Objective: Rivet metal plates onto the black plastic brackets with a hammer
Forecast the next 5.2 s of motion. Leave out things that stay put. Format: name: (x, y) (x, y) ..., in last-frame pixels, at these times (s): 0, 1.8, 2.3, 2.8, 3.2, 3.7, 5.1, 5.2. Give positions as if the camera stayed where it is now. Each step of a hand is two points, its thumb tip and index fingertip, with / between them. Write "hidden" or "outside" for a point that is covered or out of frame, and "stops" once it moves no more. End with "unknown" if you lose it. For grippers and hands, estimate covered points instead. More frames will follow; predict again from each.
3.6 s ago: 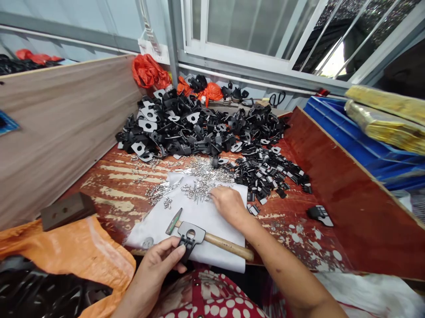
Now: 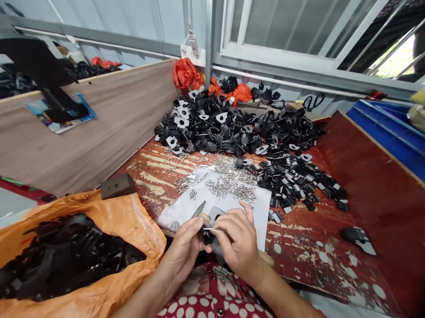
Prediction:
wooden-handled hammer: (206, 218) (216, 237) (230, 237) stops
black bracket with round hole: (212, 222) (187, 253) hidden hidden hidden hidden hidden hidden
black bracket with round hole: hidden hidden hidden (224, 203) (217, 222) (231, 226) (206, 222) (206, 221)
small black plastic clip: hidden hidden hidden hidden hidden (261, 215) (204, 228) (203, 228)
left hand: (206, 218)/(209, 223) (182, 236)/(189, 243) unknown
right hand: (219, 229)/(214, 234) (227, 247)/(215, 229) (238, 198)/(235, 201) (225, 205)/(221, 190) (282, 214)/(285, 216) (265, 216)/(257, 214) (244, 192)/(239, 190) (250, 189)/(247, 186)

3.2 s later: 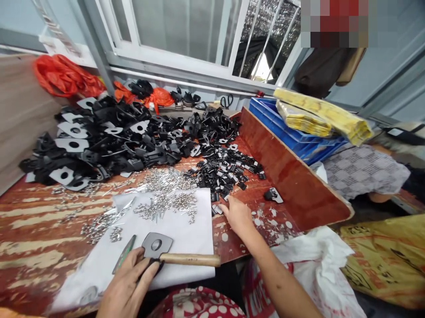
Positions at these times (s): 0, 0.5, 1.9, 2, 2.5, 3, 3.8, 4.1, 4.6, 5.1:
black bracket with round hole: (155, 249) (163, 249) (132, 261) (133, 261) (127, 259) (145, 268) (131, 265) (117, 263) (119, 259) (114, 259)
small black plastic clip: hidden (194, 219) (129, 272) (129, 272) (127, 271) (145, 287) (118, 284) (105, 284) (110, 284) hidden
left hand: (155, 266)/(156, 264) (159, 263)/(159, 263) (127, 272)/(131, 277) (127, 272)/(132, 275) (128, 276)/(132, 275) (148, 287)/(138, 307) (117, 280)/(116, 299) (99, 276)/(111, 281) (106, 266)/(117, 267) (104, 271)/(109, 279)
right hand: (221, 204)/(224, 204) (199, 218)/(191, 219) (181, 200)/(176, 201) (187, 195)/(183, 193) (166, 224)/(166, 228) (147, 296)/(157, 268) (154, 222)/(159, 230) (159, 209)/(153, 214) (117, 269)/(110, 274) (104, 294)/(95, 310)

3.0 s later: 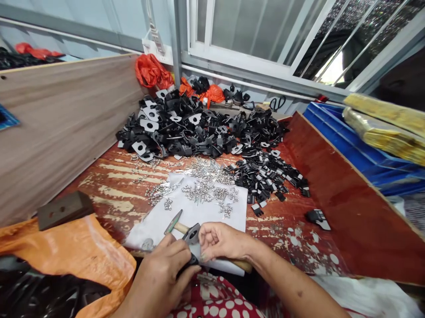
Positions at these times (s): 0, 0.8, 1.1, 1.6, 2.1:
black bracket with round hole: (192, 242) (185, 235) (177, 229) (178, 227) (175, 225)
small black plastic clip: (191, 259) (175, 246) (168, 242) (171, 244) hidden
left hand: (194, 260)/(186, 273) (176, 243)/(172, 258) (167, 235)/(171, 242) (171, 228)/(175, 233) (169, 232)/(169, 240)
right hand: (199, 268)/(201, 247) (197, 206)/(200, 214) (205, 196)/(200, 198) (180, 235)/(175, 237) (170, 250)/(162, 260)

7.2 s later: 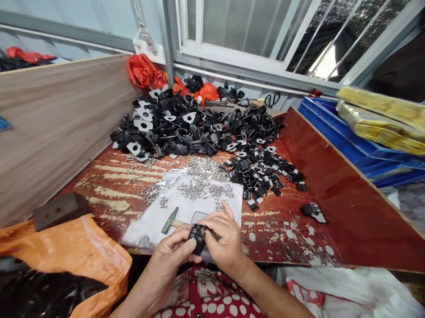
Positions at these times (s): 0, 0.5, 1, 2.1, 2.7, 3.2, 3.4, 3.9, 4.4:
wooden-handled hammer: (178, 224) (178, 224) (178, 224) (178, 224) (178, 224) (178, 224) (178, 224) (195, 232) (203, 232)
black bracket with round hole: (198, 230) (190, 230) (180, 230) (186, 233) (178, 225) (174, 227) (175, 226) (157, 290) (156, 271)
small black plastic clip: (197, 237) (188, 238) (177, 238) (179, 242) (170, 238) (167, 242) (159, 259) (139, 302) hidden
thin metal pin: hidden hidden hidden hidden (198, 219) (167, 237) hidden hidden hidden
left hand: (199, 239)/(201, 239) (190, 237)/(193, 241) (176, 237)/(178, 239) (181, 237)/(178, 250) (169, 223)/(176, 232) (166, 227)/(171, 231) (168, 230)/(168, 239) (136, 285)/(148, 283) (149, 252)/(157, 247)
right hand: (206, 226)/(197, 226) (195, 241)/(182, 237) (207, 199)/(207, 201) (223, 201)/(222, 206) (207, 214)/(201, 218) (178, 237)/(170, 243) (173, 247)/(166, 253) (200, 243)/(200, 236) (208, 237)/(198, 225)

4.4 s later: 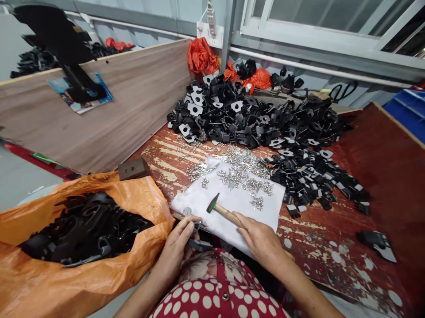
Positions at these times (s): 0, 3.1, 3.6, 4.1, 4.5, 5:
wooden-handled hammer: (239, 223) (247, 230) stops
black bracket with round hole: hidden hidden (248, 217) (241, 221) (236, 214) (233, 214)
small black plastic clip: hidden (310, 178) (247, 221) (238, 228) (232, 221) (231, 223)
right hand: (242, 229)/(234, 214) (312, 179)/(306, 178) (254, 217)/(245, 213) (243, 231)/(231, 223) (278, 190)/(274, 190) (275, 190)/(272, 192)

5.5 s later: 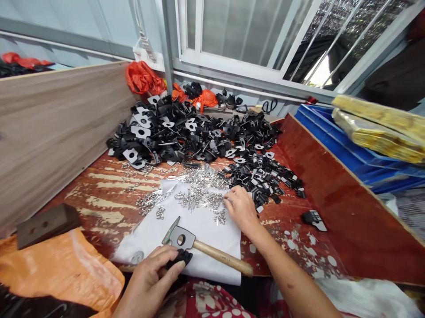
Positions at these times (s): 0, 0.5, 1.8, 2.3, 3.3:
wooden-handled hammer: (209, 251) (209, 251) (209, 251) (209, 251) (193, 244)
black bracket with round hole: (181, 244) (184, 247) (170, 243) (169, 238) (126, 310)
small black plastic clip: (182, 257) (182, 257) (161, 256) (161, 256) hidden
left hand: (186, 265)/(183, 267) (184, 257)/(181, 269) (159, 248)/(164, 256) (160, 241)/(165, 246) (122, 296)/(130, 280)
right hand: (224, 201)/(222, 202) (221, 205)/(218, 209) (212, 190)/(206, 192) (172, 247)/(164, 251) (190, 257)/(189, 251)

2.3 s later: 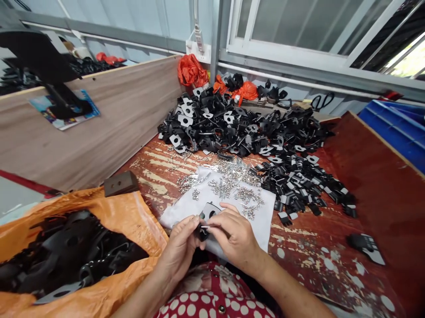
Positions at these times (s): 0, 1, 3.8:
wooden-handled hammer: (201, 215) (224, 230) (242, 239)
black bracket with round hole: (208, 218) (172, 264) hidden
left hand: (201, 218)/(203, 224) (170, 252)/(174, 242) (202, 226)/(202, 227)
right hand: (211, 226)/(206, 228) (220, 240)/(220, 235) (296, 175)/(284, 173)

